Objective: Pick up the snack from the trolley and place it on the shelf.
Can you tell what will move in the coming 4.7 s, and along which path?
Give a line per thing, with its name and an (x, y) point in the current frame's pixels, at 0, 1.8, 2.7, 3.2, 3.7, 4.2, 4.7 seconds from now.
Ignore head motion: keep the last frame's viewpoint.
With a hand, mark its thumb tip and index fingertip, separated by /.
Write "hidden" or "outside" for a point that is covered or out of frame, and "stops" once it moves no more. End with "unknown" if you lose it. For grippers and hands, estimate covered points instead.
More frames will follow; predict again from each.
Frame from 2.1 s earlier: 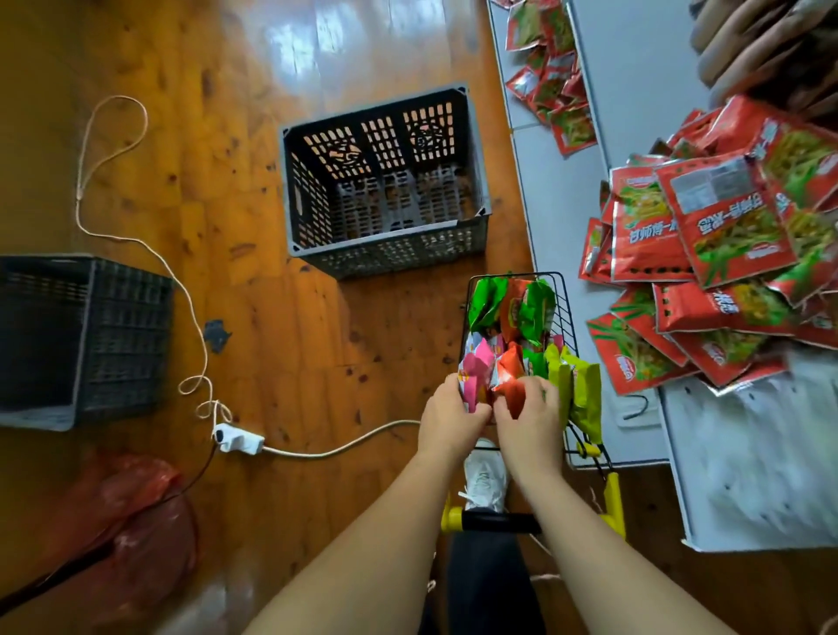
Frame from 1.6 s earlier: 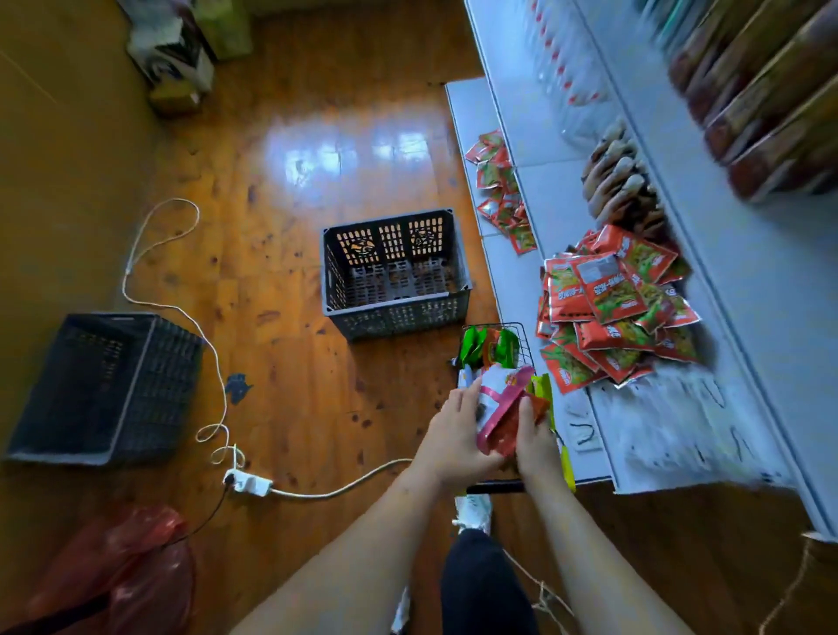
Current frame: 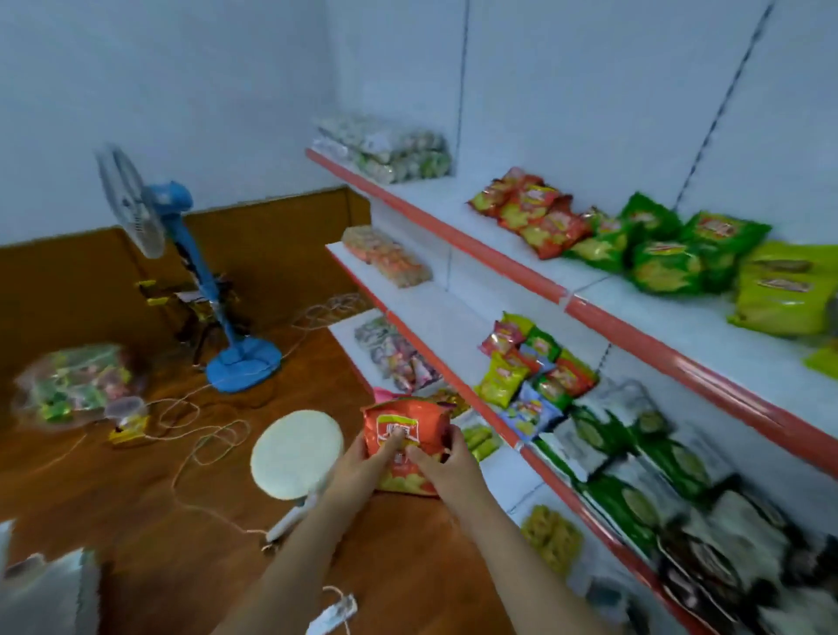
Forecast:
red and pink snack bags: (407, 443) (482, 350) stops
left hand: (404, 424)/(397, 426) (469, 342)/(453, 335) outside outside outside outside outside
right hand: (404, 449)/(427, 422) (490, 327)/(503, 329) (5, 463)/(22, 448) outside outside outside outside

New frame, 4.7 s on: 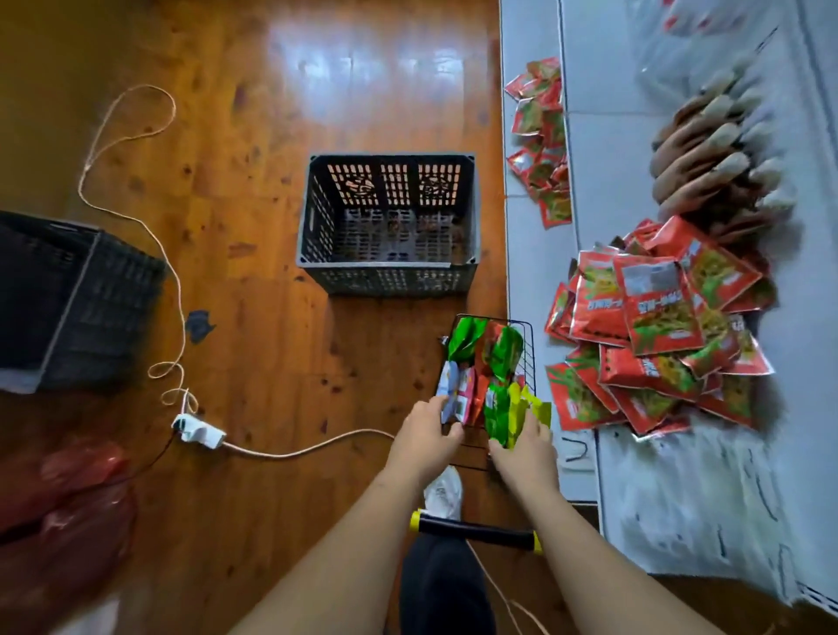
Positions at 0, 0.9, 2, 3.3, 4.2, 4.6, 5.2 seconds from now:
left hand: (462, 422)/(452, 398) (474, 415)/(469, 386) unknown
right hand: (492, 438)/(532, 409) (505, 402)/(505, 382) unknown

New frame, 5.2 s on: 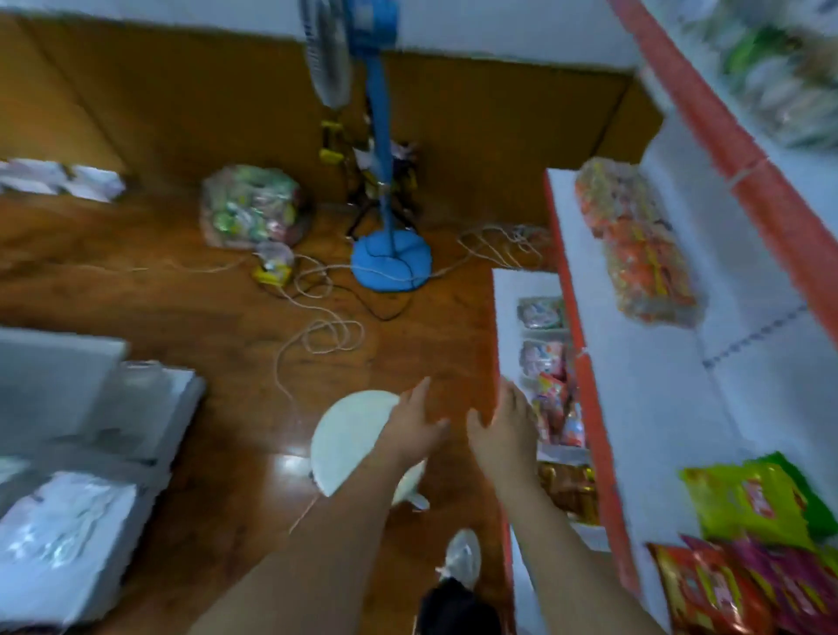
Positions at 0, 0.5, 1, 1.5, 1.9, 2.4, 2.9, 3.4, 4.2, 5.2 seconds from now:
left hand: (449, 418)/(426, 375) outside outside outside outside outside outside unknown
right hand: (471, 411)/(502, 380) outside outside outside outside outside outside unknown

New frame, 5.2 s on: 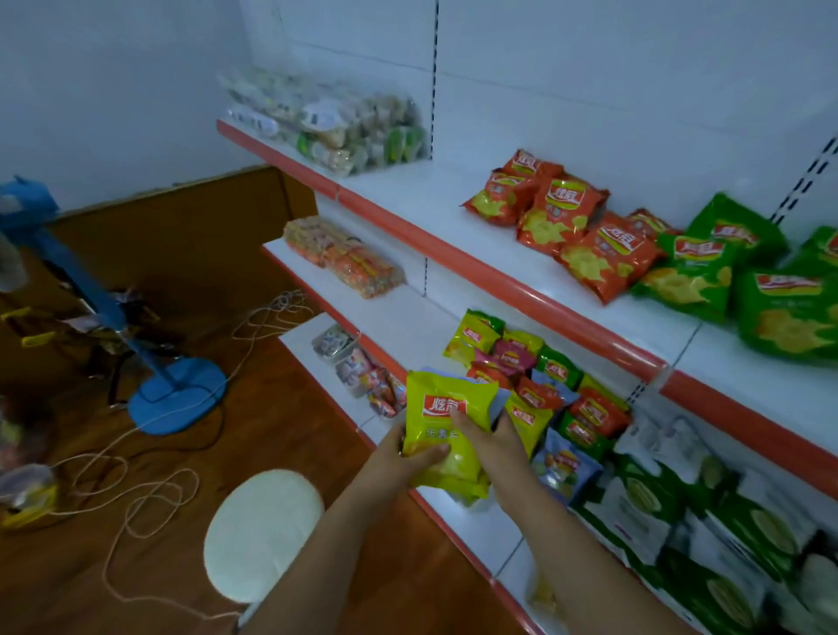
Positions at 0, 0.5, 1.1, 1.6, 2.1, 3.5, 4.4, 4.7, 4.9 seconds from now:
yellow and blue snack bags: (449, 429) (435, 364) (455, 351) (451, 359) stops
left hand: (447, 450)/(436, 421) (429, 364)/(416, 357) (445, 355)/(432, 337) (430, 365)/(406, 343) outside unknown
right hand: (450, 411)/(463, 399) (457, 322)/(455, 328) (460, 327)/(462, 329) (443, 330)/(449, 329) (147, 530)/(159, 481) unknown

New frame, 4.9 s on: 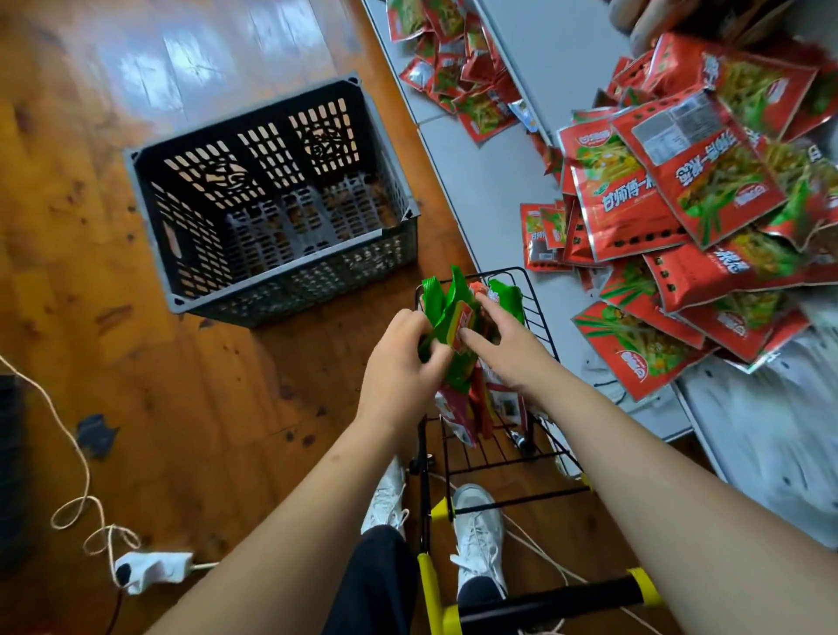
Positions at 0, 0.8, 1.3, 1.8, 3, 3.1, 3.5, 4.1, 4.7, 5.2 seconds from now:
two green snack bags: (449, 321) (547, 393) hidden hidden hidden hidden hidden hidden hidden hidden
left hand: (441, 338)/(438, 347) (560, 368)/(530, 346) unknown
right hand: (459, 329)/(475, 289) (551, 377)/(547, 367) unknown

